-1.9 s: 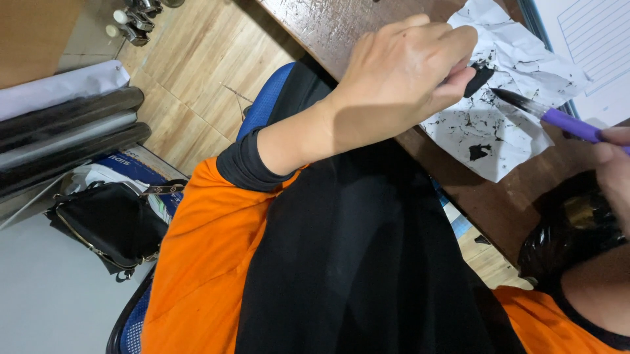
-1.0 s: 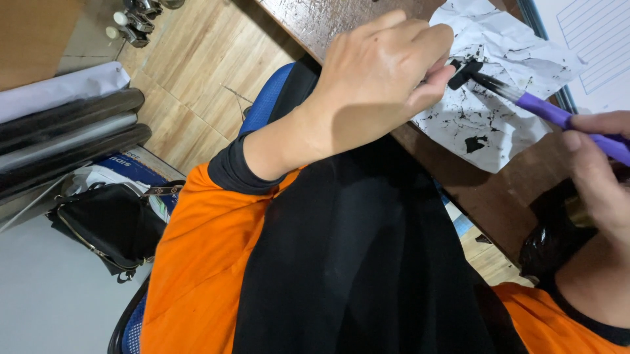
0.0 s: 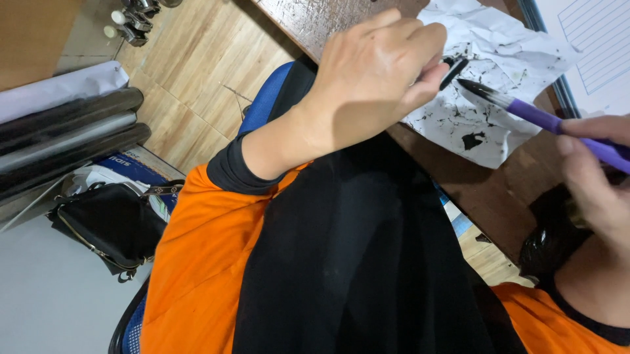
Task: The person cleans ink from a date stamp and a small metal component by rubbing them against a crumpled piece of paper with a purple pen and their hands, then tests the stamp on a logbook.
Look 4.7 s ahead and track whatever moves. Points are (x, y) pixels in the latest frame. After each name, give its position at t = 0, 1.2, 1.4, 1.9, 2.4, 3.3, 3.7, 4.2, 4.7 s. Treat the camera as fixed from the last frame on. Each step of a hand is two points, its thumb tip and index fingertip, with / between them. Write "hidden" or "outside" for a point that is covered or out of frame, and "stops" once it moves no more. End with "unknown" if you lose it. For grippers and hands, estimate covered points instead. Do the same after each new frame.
small black ink pad component: (453, 73) (451, 67) (452, 66) (448, 73) (448, 83) stops
right hand: (566, 139)/(566, 128) (560, 130)/(563, 119) (564, 127)/(564, 120) (553, 137)/(560, 124) (564, 148)/(563, 136) (571, 141)/(569, 131) (582, 138)/(580, 130) (550, 143)/(552, 129) (561, 134)/(562, 110)

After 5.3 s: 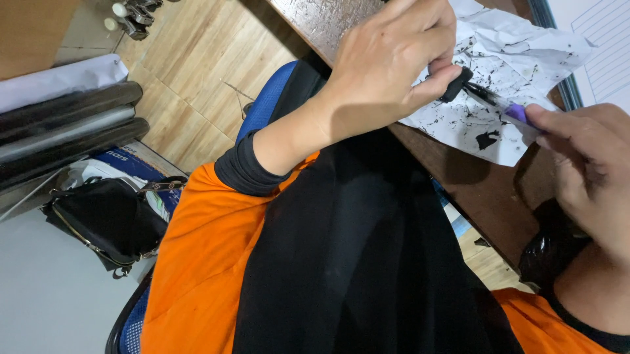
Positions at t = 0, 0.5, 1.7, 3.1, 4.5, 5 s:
purple pen: (522, 115) (534, 106) (526, 109) (544, 109) (527, 105) (524, 115)
right hand: (549, 133)/(534, 110) (551, 129)/(541, 102) (553, 120)/(536, 106) (568, 158)/(550, 111) (560, 134)/(543, 101) (552, 131)/(539, 113)

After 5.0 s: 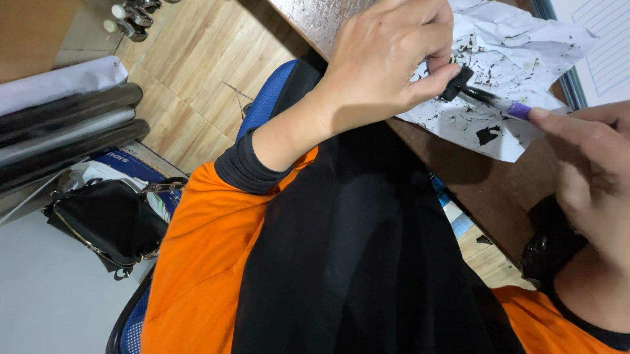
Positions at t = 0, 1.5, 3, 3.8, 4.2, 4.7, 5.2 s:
purple pen: (523, 112) (520, 109) (556, 104) (565, 102) (547, 115) (554, 116) (555, 128)
small black ink pad component: (456, 84) (456, 85) (489, 73) (499, 70) (500, 66) (501, 68) (452, 104)
left hand: (450, 62)/(424, 67) (452, 63)/(428, 68) (484, 55)/(461, 66) (495, 51)/(464, 66) (493, 47)/(467, 62) (494, 50)/(466, 67) (455, 89)/(428, 90)
right hand: (551, 128)/(538, 110) (542, 127)/(533, 111) (574, 131)/(577, 107) (585, 133)/(588, 112) (578, 144)/(571, 118) (580, 142)/(576, 124) (571, 151)/(569, 125)

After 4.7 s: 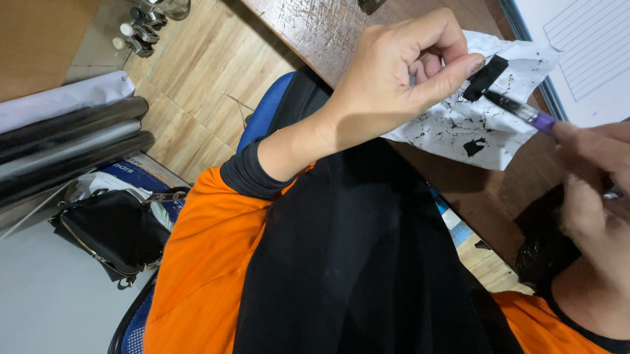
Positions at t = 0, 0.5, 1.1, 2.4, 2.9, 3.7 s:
purple pen: (543, 122) (546, 134) (484, 145) (485, 147) (480, 149) (468, 150)
small black ink pad component: (485, 78) (444, 112) (456, 111) (462, 108) stops
left hand: (478, 61)/(452, 77) (446, 98)/(420, 98) (461, 86)/(426, 94) (467, 97)/(430, 105) (466, 95)/(435, 103) (460, 94)/(434, 103)
right hand: (570, 147)/(565, 129) (563, 156)/(560, 130) (510, 173)/(502, 149) (492, 176)/(494, 152) (489, 177)/(489, 155) (476, 196)/(480, 160)

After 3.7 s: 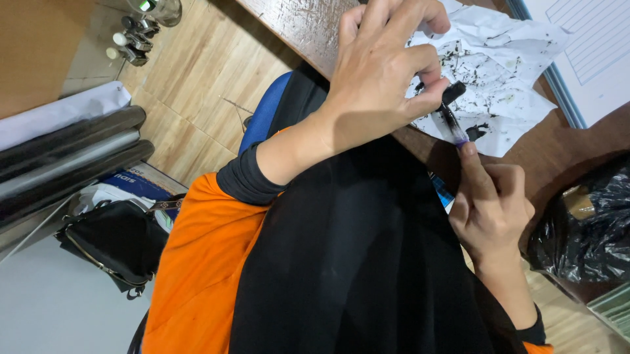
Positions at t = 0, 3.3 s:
small black ink pad component: (451, 94) (513, 96)
left hand: (445, 82)/(420, 92) (528, 165)/(576, 147)
right hand: (470, 184)/(472, 148) (591, 208)/outside

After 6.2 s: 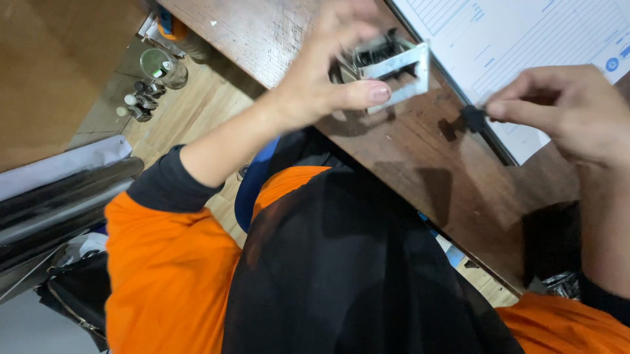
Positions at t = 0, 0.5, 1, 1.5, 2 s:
small black ink pad component: (474, 118) (492, 146) (467, 142) (461, 155) (464, 175)
metal date stamp: (382, 69) (447, 155) (446, 152) (443, 156) (448, 170)
left hand: (378, 89)/(382, 56) (444, 111)/(466, 161) (442, 110)/(462, 169) (447, 125)/(463, 168) (454, 144)/(451, 189)
right hand: (488, 108)/(494, 109) (522, 160)/(532, 152) (457, 184)/(478, 173) (459, 175)/(476, 201) (469, 210)/(473, 208)

